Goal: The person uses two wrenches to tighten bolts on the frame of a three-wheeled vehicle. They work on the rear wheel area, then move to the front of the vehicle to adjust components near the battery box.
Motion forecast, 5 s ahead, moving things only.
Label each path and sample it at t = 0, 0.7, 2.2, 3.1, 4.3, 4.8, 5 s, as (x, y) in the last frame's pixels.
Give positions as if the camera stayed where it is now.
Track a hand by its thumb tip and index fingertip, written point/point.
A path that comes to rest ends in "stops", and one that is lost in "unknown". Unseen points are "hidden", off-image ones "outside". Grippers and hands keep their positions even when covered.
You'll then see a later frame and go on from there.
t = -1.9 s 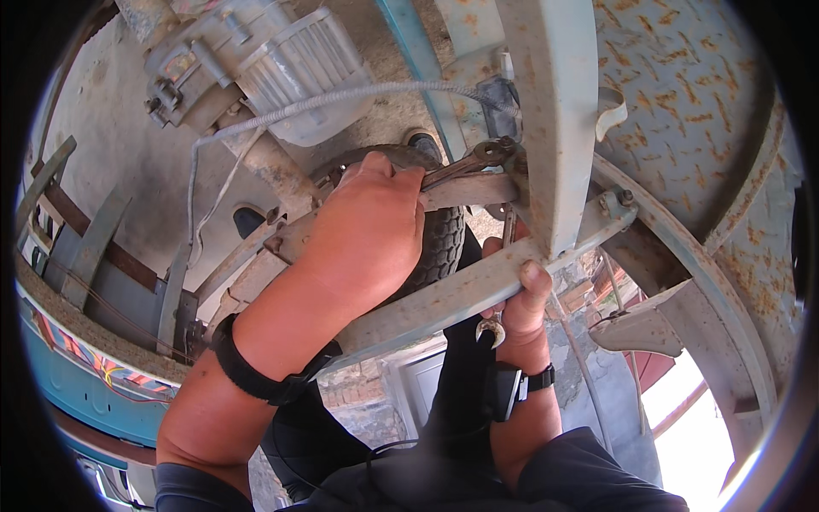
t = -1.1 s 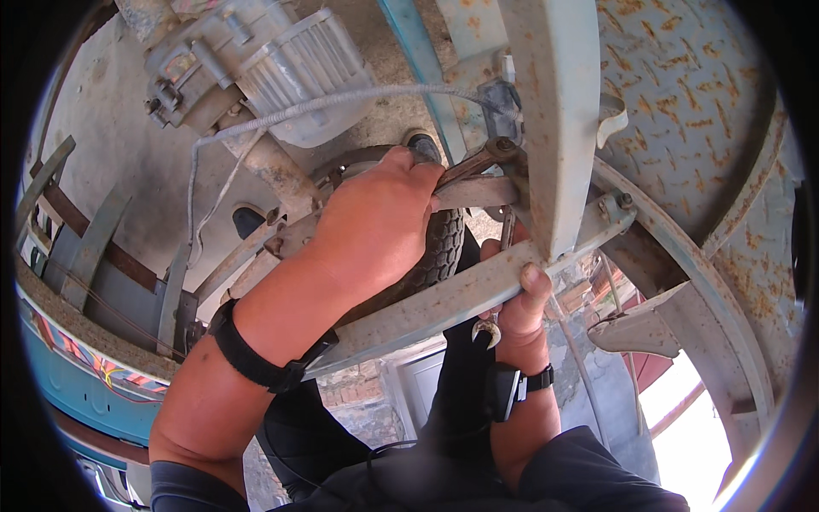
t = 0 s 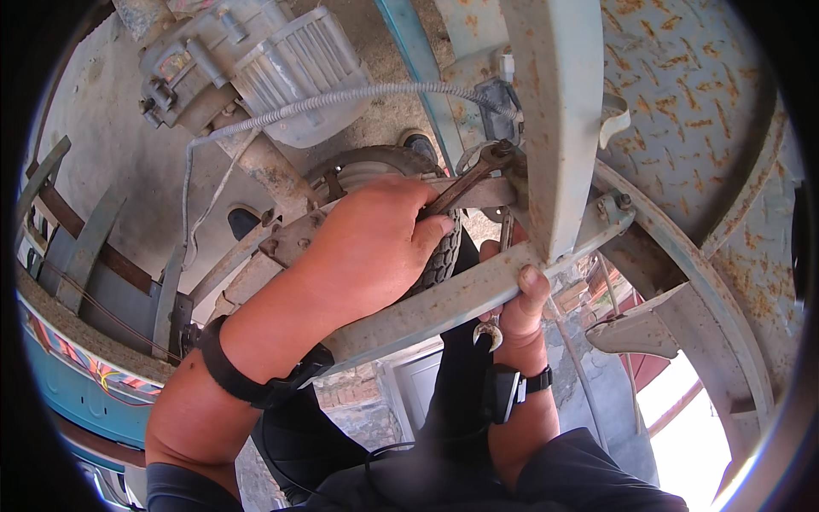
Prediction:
large rusty open-end wrench: (450, 193) (439, 145) (438, 151) (442, 194) (393, 175) (454, 199) (448, 193)
left hand: (440, 224)/(429, 205) (413, 155)/(418, 139) (411, 164)/(414, 148) (433, 224)/(410, 212) (381, 203)/(371, 187) (447, 226)/(423, 216) (442, 220)/(421, 208)

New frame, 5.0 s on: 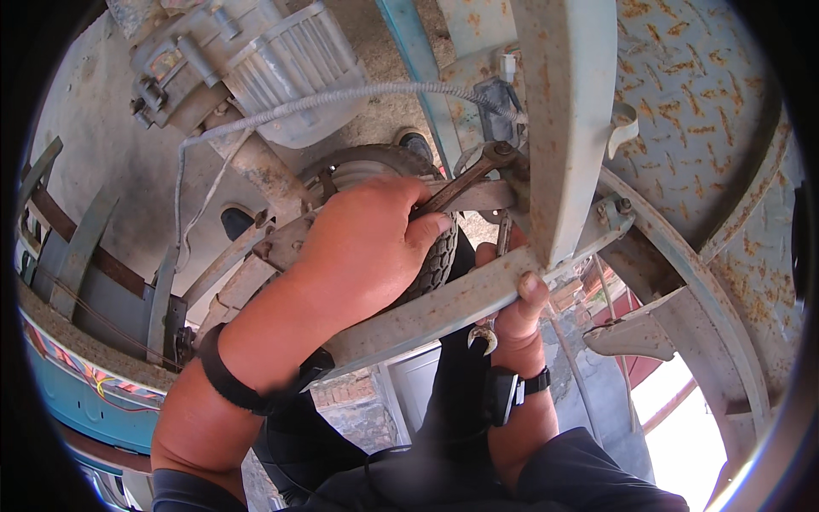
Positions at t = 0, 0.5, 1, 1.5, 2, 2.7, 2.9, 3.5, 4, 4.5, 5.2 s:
large rusty open-end wrench: (445, 195) (436, 144) (402, 190) (454, 200) (436, 148) (432, 198) (440, 202) (433, 164) (400, 160) (420, 203) (434, 173)
left hand: (439, 223)/(418, 210) (408, 156)/(410, 139) (389, 221)/(378, 200) (446, 233)/(419, 218) (406, 157)/(409, 141) (421, 229)/(400, 212) (436, 234)/(410, 220) (403, 186)/(402, 167) (376, 177)/(379, 160) (409, 236)/(392, 212) (403, 196)/(402, 176)

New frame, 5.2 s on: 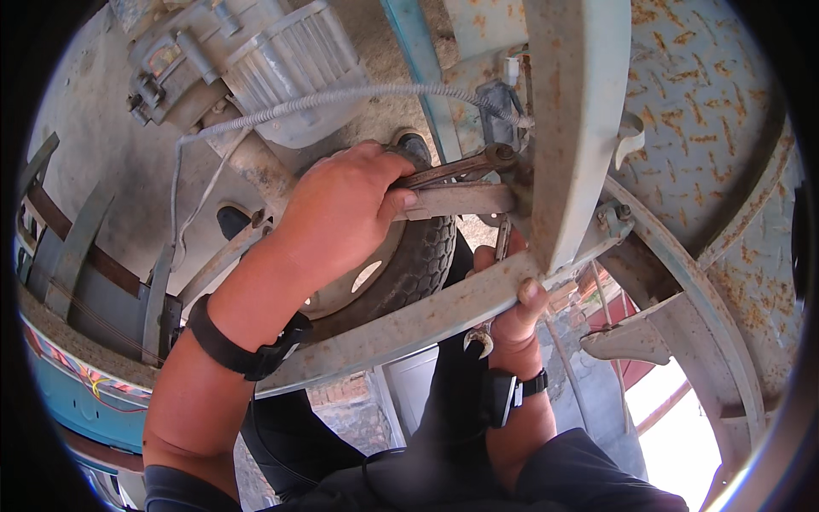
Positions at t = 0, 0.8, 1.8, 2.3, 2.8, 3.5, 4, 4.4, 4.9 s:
large rusty open-end wrench: (435, 174) (378, 174) (433, 174) (390, 162) (432, 205) (435, 174) (395, 158) (414, 194) (458, 212)
left hand: (403, 197)/(403, 177) (353, 195)/(350, 177) (403, 200)/(397, 179) (363, 183)/(362, 165) (419, 241)/(396, 223) (396, 199)/(398, 180) (368, 178)/(372, 162) (396, 226)/(382, 203) (439, 259)/(414, 247)

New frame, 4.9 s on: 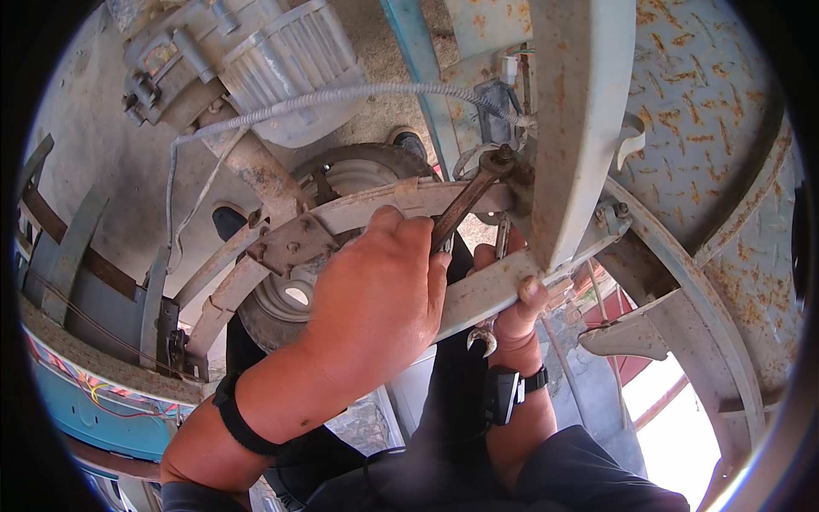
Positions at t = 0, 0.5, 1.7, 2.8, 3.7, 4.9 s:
large rusty open-end wrench: (457, 211) (425, 157) (460, 219) (423, 155) (456, 217) (428, 160)
left hand: (438, 259)/(414, 247) (385, 168)/(392, 150) (442, 284)/(425, 247) (380, 176)/(390, 152) (438, 270)/(422, 237) (402, 147)/(386, 160)

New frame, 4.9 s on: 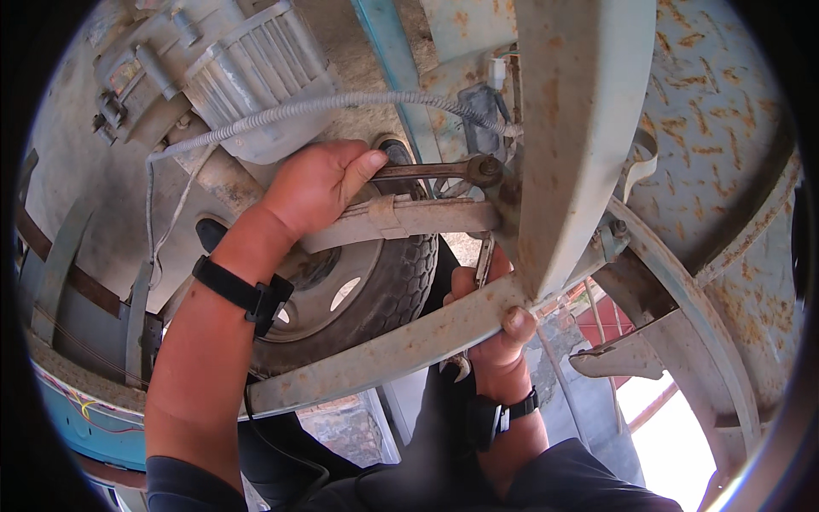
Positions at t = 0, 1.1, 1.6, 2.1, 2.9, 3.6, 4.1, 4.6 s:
large rusty open-end wrench: (409, 172) (420, 237) (425, 230) (412, 217) (401, 192) (398, 182) (311, 228) (280, 307)
silver combination wrench: (475, 296) (472, 292) (467, 290) (464, 291) (463, 293) (467, 293) (468, 285) (510, 308)
left hand: (380, 159)/(365, 173) (411, 283)/(374, 279) (413, 270)/(377, 270) (400, 256)/(368, 243) (381, 230)/(342, 205) (369, 210)/(330, 191) (292, 280)/(260, 281) (276, 365)/(255, 358)
right hand: (513, 311)/(480, 229) (523, 293)/(482, 232) (524, 295)/(482, 234) (524, 297)/(482, 232) (526, 297)/(480, 220) (524, 295)/(480, 224) (553, 282)/(491, 227) (530, 294)/(516, 299)

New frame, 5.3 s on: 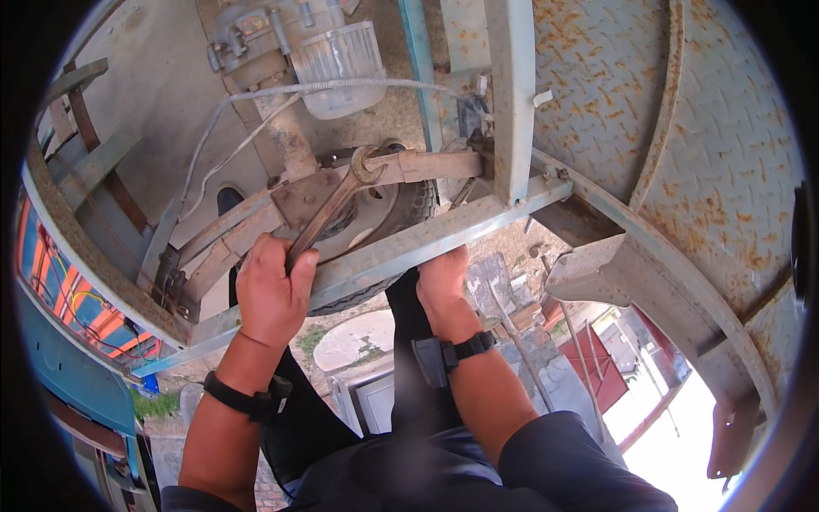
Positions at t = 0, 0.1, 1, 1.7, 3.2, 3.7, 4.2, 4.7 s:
large rusty open-end wrench: (326, 211) (324, 211) (323, 204) (321, 203) (269, 277) (209, 418) (277, 459) (243, 459)
silver combination wrench: (447, 223) (446, 222) (447, 224) hidden (492, 302) (484, 318) (547, 313) (514, 353)
left hand: (314, 255)/(291, 256) (312, 254)/(288, 257) (314, 248)/(290, 252) (314, 243)/(290, 246) (267, 324)/(244, 315) (223, 443)/(214, 445) (291, 475)/(290, 475) (258, 474)/(259, 470)
right hand: (439, 225)/(435, 222) (436, 227)/(433, 225) (442, 228)/(434, 224) (460, 232)/(458, 231) (488, 325)/(482, 308) (485, 349)/(479, 325) (542, 332)/(535, 320) (507, 369)/(501, 358)

